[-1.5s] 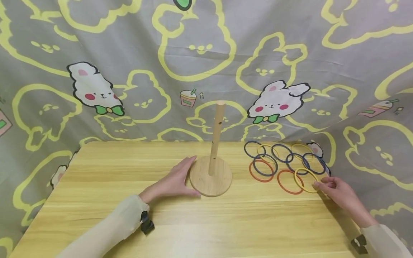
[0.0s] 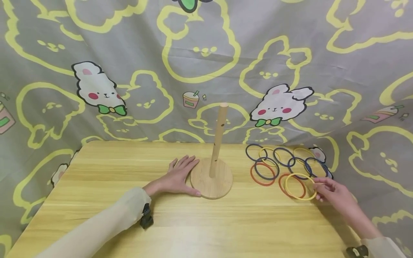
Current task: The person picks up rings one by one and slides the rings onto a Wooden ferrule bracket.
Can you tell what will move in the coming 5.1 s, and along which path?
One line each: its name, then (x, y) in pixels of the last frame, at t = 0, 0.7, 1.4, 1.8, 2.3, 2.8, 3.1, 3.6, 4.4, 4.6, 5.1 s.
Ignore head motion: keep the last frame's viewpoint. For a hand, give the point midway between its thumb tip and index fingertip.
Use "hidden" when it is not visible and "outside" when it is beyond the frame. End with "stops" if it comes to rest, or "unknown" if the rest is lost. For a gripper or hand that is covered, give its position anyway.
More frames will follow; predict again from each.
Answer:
yellow plastic ring: (301, 187) (279, 163) (261, 131) (246, 112) (226, 117) (219, 142) (216, 156) (214, 174) stops
right hand: (313, 185) (295, 162) (279, 126) (264, 108) (243, 113) (232, 139) (228, 152) (225, 168) (228, 172) (232, 172) (259, 164)

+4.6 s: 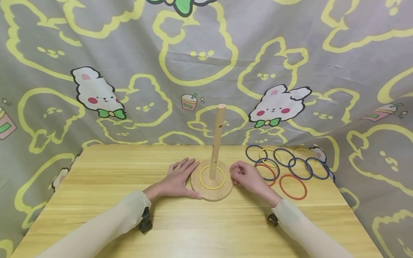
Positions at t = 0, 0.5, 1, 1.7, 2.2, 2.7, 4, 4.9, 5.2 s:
blue plastic ring: (267, 169) (267, 169) (267, 169) (267, 170) (265, 169) (263, 162) (252, 115) (217, 137) (214, 151)
right hand: (232, 173) (259, 165) (279, 164) (279, 169) (277, 165) (276, 159) (268, 113) (232, 133) (227, 146)

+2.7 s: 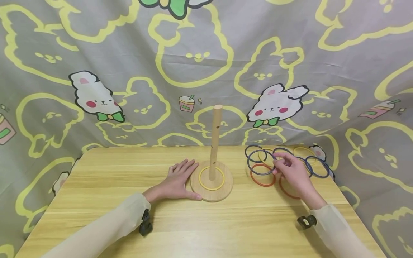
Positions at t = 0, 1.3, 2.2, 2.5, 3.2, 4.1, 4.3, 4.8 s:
blue plastic ring: (261, 162) (247, 115) (214, 137) (212, 152) (211, 173) (212, 178) stops
right hand: (275, 158) (264, 113) (229, 133) (225, 146) (223, 167) (223, 174) (224, 174) (239, 172)

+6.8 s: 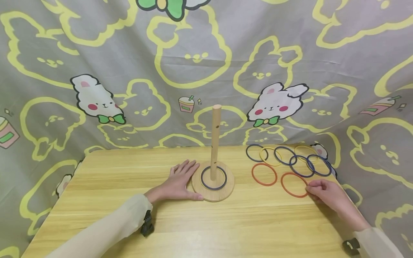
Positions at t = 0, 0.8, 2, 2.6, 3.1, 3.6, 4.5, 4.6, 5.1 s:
red plastic ring: (295, 186) (297, 194) (284, 176) (267, 154) (257, 132) (241, 115) (217, 143) (216, 148) (213, 165)
right hand: (310, 189) (311, 194) (299, 171) (283, 151) (274, 129) (258, 112) (232, 139) (230, 143) (225, 160)

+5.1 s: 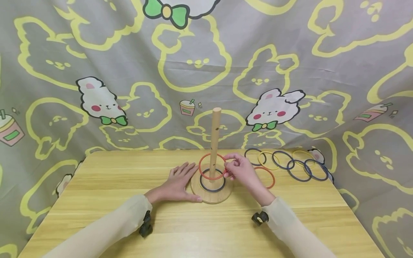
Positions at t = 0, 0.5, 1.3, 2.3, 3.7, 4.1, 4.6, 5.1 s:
red plastic ring: (212, 166) (212, 177) (211, 180) stops
red plastic ring: (263, 178) (263, 178) (263, 178) (263, 178) (262, 183) (257, 186) (254, 182) (251, 164)
right hand: (224, 162) (222, 171) (223, 173) (253, 170) (275, 183) (266, 181) (265, 175) (265, 159)

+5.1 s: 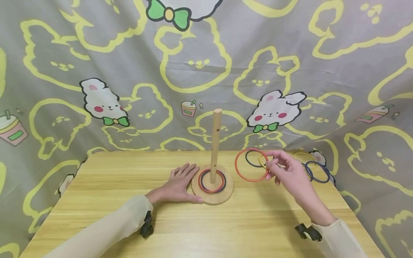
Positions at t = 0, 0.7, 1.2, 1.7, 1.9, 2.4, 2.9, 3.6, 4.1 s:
red plastic ring: (252, 165) (243, 137) (228, 120) (224, 130) (221, 139) (217, 158) (216, 173) (214, 179) (213, 179)
right hand: (265, 160) (259, 132) (245, 116) (239, 128) (236, 137) (229, 156) (228, 168) (225, 175) (230, 177)

